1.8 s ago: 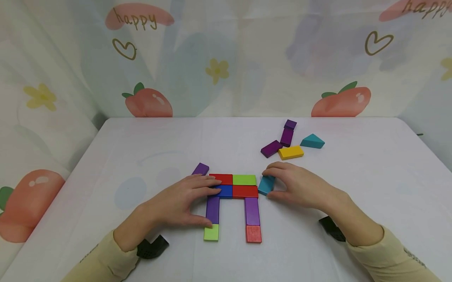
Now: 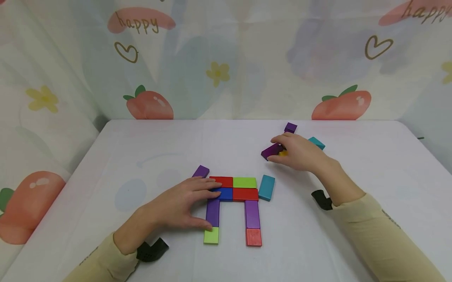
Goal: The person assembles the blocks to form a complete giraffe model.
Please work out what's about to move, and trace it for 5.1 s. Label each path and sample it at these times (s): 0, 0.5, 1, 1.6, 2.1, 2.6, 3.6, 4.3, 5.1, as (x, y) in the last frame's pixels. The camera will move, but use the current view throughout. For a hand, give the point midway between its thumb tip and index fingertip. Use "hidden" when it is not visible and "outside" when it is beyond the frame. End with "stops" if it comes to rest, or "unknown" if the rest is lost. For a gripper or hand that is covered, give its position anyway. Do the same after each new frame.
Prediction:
dark purple rectangular block: (271, 151) (267, 157) (271, 164) stops
yellow rectangular block: (283, 154) (283, 154) (283, 154) (283, 154) (283, 154) (293, 155) (295, 155) (273, 146) (274, 150)
right hand: (278, 152) (274, 157) (277, 161) (276, 164) (292, 153) (296, 156) (299, 157) (278, 148) (282, 148)

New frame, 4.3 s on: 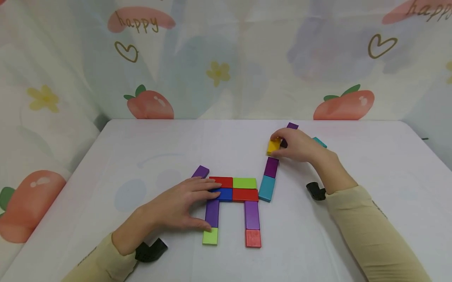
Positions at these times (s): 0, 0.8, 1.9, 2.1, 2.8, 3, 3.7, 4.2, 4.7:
dark purple rectangular block: (284, 143) (284, 143) (284, 143) (284, 143) (284, 143) (284, 143) (291, 141) (284, 133) (280, 135)
right hand: (279, 148) (283, 148) (280, 149) (281, 149) (286, 142) (292, 139) (297, 141) (292, 133) (289, 133)

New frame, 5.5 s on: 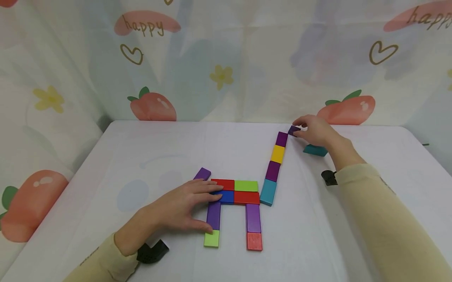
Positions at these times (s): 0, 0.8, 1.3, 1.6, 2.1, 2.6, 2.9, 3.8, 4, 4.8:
small purple square block: (294, 130) (289, 127) (284, 129) stops
teal triangular block: (315, 150) (315, 150) (315, 150) (315, 150) (315, 150) (315, 150) (312, 149) (300, 140) (298, 137) (296, 134)
right hand: (300, 130) (297, 128) (294, 129) (293, 129) (296, 127) (315, 145) (319, 151) (310, 138) (308, 135) (306, 131)

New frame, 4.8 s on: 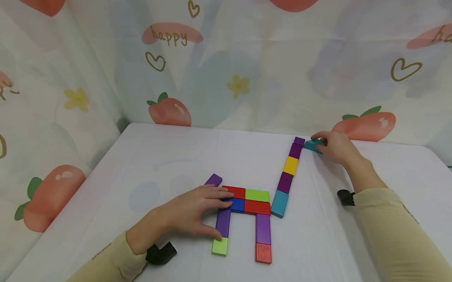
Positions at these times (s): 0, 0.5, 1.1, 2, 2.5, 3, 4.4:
violet rectangular block: (214, 181) (214, 181) (214, 181) (211, 185) (211, 184) (207, 186) hidden
right hand: (321, 143) (321, 143) (321, 143) (286, 184) (268, 218) (267, 221) unknown

